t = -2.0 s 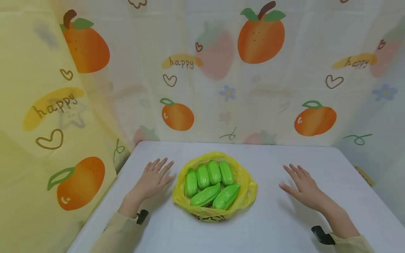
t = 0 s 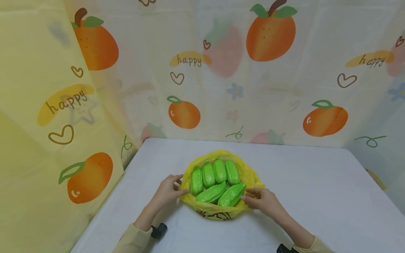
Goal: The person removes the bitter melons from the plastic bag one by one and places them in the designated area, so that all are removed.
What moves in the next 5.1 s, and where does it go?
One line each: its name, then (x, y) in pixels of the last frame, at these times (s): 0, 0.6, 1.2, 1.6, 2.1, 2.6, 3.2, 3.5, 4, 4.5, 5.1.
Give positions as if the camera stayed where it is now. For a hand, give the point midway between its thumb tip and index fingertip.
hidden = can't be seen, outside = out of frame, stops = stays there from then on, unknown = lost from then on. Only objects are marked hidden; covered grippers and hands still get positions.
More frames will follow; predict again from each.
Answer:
green bitter melon: (232, 195) (231, 195) (226, 195) (224, 195) (223, 194) (222, 193) (225, 190) (230, 185) (238, 179) (248, 176) (262, 173)
right hand: (240, 193) (236, 192) (231, 193) (226, 195) (224, 193) (223, 190) (227, 182) (231, 177) (237, 172) (246, 167) (261, 164)

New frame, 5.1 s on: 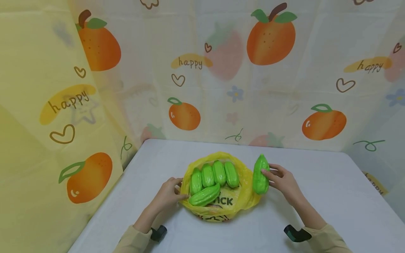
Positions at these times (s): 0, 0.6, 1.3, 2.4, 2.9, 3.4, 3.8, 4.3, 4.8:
green bitter melon: (261, 175) (273, 172) (277, 171) (280, 177) stops
right hand: (260, 167) (272, 165) (275, 163) (279, 169) (279, 169) (281, 169) (282, 169) (287, 169) (289, 167)

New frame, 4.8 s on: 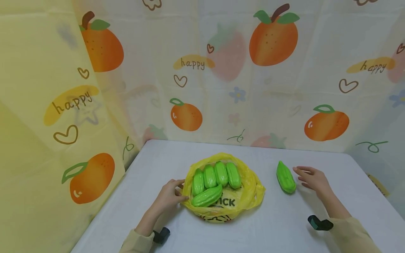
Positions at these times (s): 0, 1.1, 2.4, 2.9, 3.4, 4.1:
right hand: (292, 168) (261, 158) (234, 164) (233, 166) (232, 170) (231, 172)

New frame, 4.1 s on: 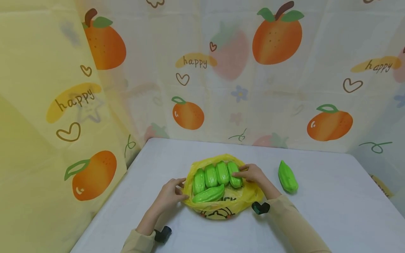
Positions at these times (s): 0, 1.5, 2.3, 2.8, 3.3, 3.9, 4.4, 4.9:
green bitter melon: (234, 175) (235, 173) (241, 169) (249, 166) (257, 165) (268, 164) (279, 164) (289, 164)
right hand: (232, 172) (233, 171) (239, 167) (247, 165) (254, 163) (265, 162) (276, 162) (287, 161)

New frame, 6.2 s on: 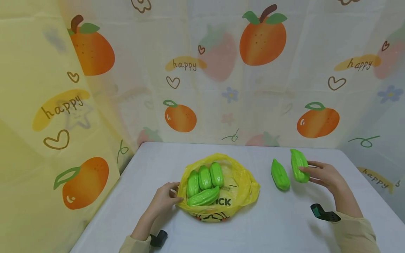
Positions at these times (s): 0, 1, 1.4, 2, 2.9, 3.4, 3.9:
green bitter melon: (300, 167) (299, 176) (297, 176) (295, 177) stops
right hand: (299, 164) (299, 173) (298, 174) (296, 174) (296, 173) (301, 174) (303, 168)

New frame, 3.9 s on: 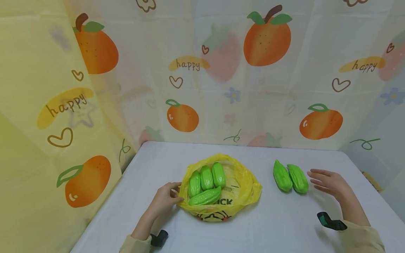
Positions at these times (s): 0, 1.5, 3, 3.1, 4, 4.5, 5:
right hand: (306, 170) (266, 163) (230, 174) (228, 176) (218, 189) (213, 193) (211, 193)

